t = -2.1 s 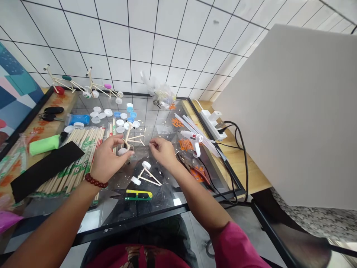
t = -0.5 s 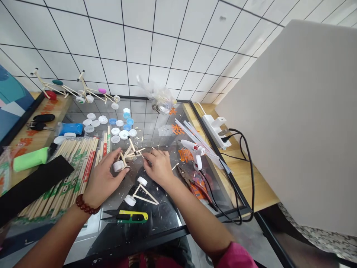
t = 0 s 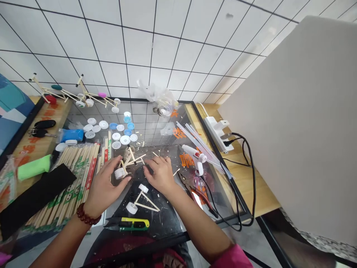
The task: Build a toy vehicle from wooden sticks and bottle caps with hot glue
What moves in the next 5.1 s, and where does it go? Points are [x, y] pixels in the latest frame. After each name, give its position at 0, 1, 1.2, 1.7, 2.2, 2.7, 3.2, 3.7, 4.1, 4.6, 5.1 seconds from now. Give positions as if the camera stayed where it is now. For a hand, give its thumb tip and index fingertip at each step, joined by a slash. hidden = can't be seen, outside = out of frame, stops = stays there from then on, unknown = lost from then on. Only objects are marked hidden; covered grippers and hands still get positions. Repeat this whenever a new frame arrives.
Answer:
left hand: [128, 175]/[121, 156] [128, 174]/[117, 152] [128, 174]/[116, 151] [129, 174]/[121, 154] [128, 174]/[116, 151] [128, 174]/[120, 154] [129, 174]/[127, 158] stops
right hand: [144, 167]/[144, 164] [162, 165]/[155, 161] [165, 168]/[159, 165] [153, 171]/[144, 165] [161, 179]/[156, 180] [150, 172]/[146, 166] [150, 173]/[144, 167] stops

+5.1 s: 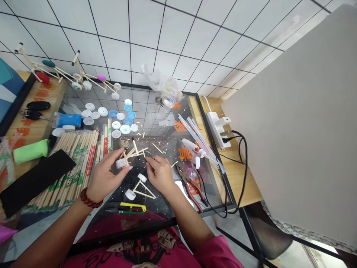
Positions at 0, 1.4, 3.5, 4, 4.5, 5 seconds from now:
wooden stick frame with one bottle cap wheel: [130, 154] [128, 155] [127, 143] stops
left hand: [129, 165]/[125, 149] [128, 166]/[123, 147] [129, 153]/[124, 137] [130, 155]/[124, 136] [122, 152]/[110, 132] [126, 154]/[115, 133]
right hand: [149, 164]/[144, 159] [150, 163]/[143, 159] [146, 158]/[140, 150] [146, 158]/[140, 150] [154, 153]/[148, 147] [149, 155]/[143, 150]

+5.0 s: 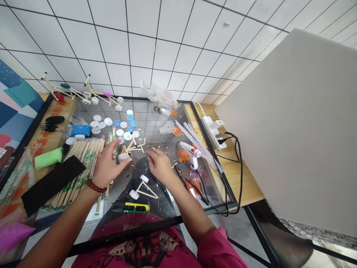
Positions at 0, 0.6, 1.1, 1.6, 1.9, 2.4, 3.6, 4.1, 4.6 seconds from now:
left hand: [129, 157]/[120, 139] [129, 163]/[125, 145] [131, 164]/[127, 148] [129, 158]/[123, 144] [130, 159]/[124, 144] [130, 160]/[122, 141] [100, 192]/[96, 197] unknown
right hand: [150, 158]/[145, 154] [147, 152]/[145, 153] [146, 153]/[146, 154] [148, 150]/[148, 149] [148, 152]/[148, 150] [150, 150]/[149, 151] [155, 185]/[153, 187] [172, 176]/[170, 174] [167, 165]/[165, 167]

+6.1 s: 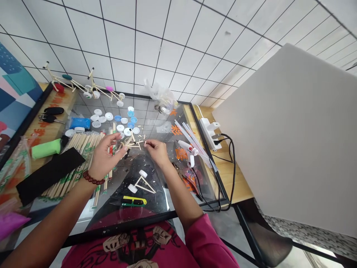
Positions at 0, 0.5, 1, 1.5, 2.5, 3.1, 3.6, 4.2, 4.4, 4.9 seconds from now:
short wooden stick: [143, 141] [143, 142] [149, 142] [147, 151] [102, 122] [107, 96] [110, 95] [102, 96] [76, 95] hidden
left hand: [126, 147]/[121, 135] [126, 153]/[121, 138] [126, 155]/[121, 139] [130, 158]/[133, 157] [108, 125]/[106, 126] [110, 95]/[107, 94] [113, 95]/[109, 95] [105, 97]/[102, 98] [82, 96]/[78, 96] [72, 83]/[68, 84]
right hand: [145, 145]/[142, 145] [145, 145]/[144, 144] [148, 143]/[150, 142] [146, 152]/[142, 155] [147, 197]/[140, 194] [157, 189]/[151, 187] stops

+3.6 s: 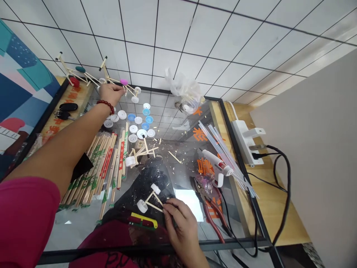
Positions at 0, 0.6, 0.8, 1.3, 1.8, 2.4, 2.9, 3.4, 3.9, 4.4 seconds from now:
short wooden stick: [123, 89] [114, 91] [87, 90] hidden hidden hidden hidden hidden [164, 208] [153, 214]
left hand: [126, 89]/[122, 89] [117, 91]/[115, 92] [93, 90]/[90, 90] [84, 76]/[81, 77] [88, 76]/[84, 76] [88, 76]/[85, 76] [87, 76]/[82, 79] unknown
right hand: [169, 210]/[163, 206] [170, 210]/[163, 206] [170, 212]/[162, 208] [169, 211]/[163, 206] [168, 211]/[163, 206] [168, 211]/[163, 206] [169, 209]/[162, 204] [174, 221]/[168, 217] [169, 210]/[167, 200] [156, 218]/[156, 199]

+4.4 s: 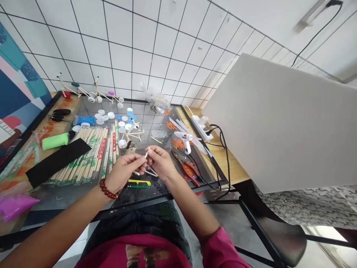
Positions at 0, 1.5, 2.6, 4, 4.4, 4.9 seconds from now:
short wooden stick: [146, 155] [118, 139] [130, 147] stops
white hot glue gun: [184, 138] [185, 134] [160, 150] stops
left hand: [148, 158]/[147, 162] [127, 140]/[123, 140] [133, 148]/[136, 146] stops
right hand: [148, 150]/[147, 151] [181, 137]/[182, 135] [159, 156]/[156, 152] [160, 156]/[160, 154] stops

